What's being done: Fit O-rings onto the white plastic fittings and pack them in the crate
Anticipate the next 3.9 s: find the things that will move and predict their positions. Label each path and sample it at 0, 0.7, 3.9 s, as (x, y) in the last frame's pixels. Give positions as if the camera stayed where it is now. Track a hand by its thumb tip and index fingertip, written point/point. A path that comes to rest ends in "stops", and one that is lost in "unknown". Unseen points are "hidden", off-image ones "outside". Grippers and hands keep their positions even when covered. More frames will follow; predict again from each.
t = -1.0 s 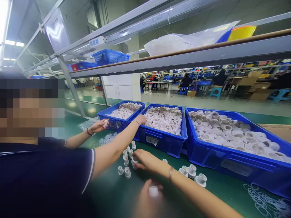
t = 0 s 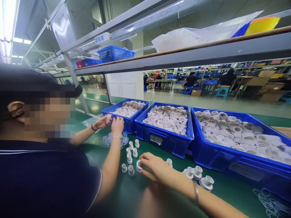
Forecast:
white plastic fitting: (197, 173) (197, 173) (211, 179)
white plastic fitting: (207, 183) (207, 183) (215, 191)
white plastic fitting: (140, 165) (175, 183) (175, 183)
left hand: (143, 157)/(154, 160) (142, 144)/(150, 145) unknown

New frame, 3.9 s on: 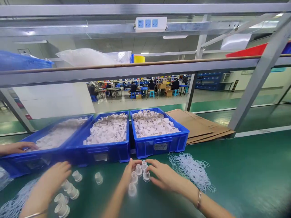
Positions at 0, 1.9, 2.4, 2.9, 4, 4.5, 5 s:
white plastic fitting: (144, 166) outside outside stops
white plastic fitting: (146, 175) outside outside stops
pair of white plastic fittings: hidden hidden hidden hidden (208, 200) outside outside
right hand: (153, 180)/(148, 174) outside outside (215, 195)/(209, 190) (216, 202)/(216, 204) outside outside

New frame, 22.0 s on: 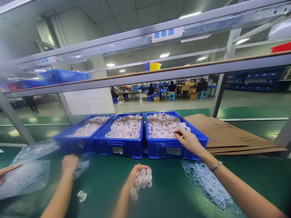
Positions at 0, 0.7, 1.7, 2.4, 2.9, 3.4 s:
white plastic fitting: (149, 181) (149, 181) (149, 181) (151, 184) (167, 192) hidden
white plastic collar: hidden (156, 140) (177, 194) (177, 194) (177, 194) hidden
white plastic collar: hidden hidden (166, 137) (151, 182) (167, 194) hidden
left hand: (82, 158)/(72, 163) (141, 165)/(148, 173) (143, 166)/(151, 172) unknown
right hand: (175, 134)/(174, 135) (158, 142)/(159, 144) (165, 138)/(167, 141) (153, 189)/(154, 188) (160, 148)/(161, 150) (154, 130)/(157, 131)

